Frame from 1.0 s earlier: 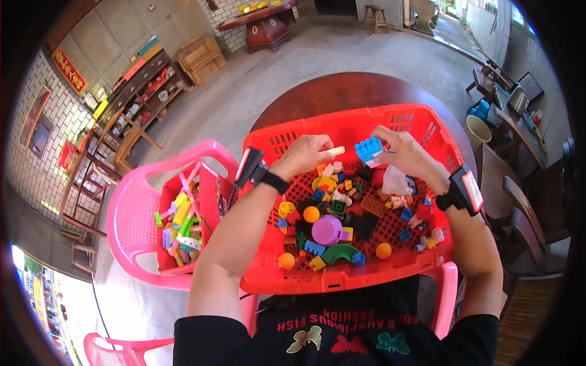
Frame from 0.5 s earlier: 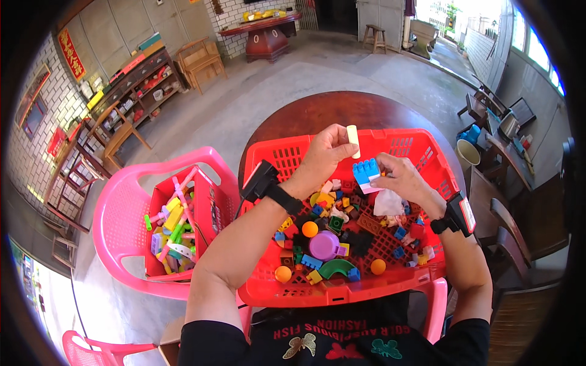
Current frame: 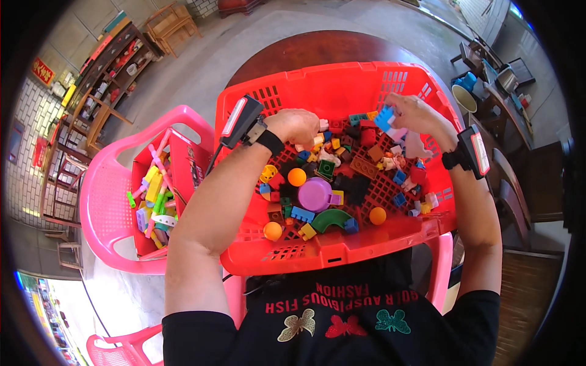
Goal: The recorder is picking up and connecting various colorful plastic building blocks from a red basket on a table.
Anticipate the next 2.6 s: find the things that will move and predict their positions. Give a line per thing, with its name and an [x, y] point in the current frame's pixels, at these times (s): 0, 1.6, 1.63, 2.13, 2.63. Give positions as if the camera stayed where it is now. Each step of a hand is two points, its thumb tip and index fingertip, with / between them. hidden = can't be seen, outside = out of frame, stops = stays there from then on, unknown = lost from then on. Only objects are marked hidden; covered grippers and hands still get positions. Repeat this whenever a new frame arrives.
blue, pink and white block stack: [388, 123] [377, 130] [378, 131] [379, 125] [370, 108]
left hand: [303, 148]/[303, 138] [335, 149]/[332, 145] [334, 147]/[331, 142] [334, 144]/[340, 135] [316, 215]/[316, 210]
right hand: [396, 123]/[391, 107] [385, 126]/[379, 107] [386, 127]/[380, 110] [388, 127]/[381, 109] [382, 109]/[380, 95]

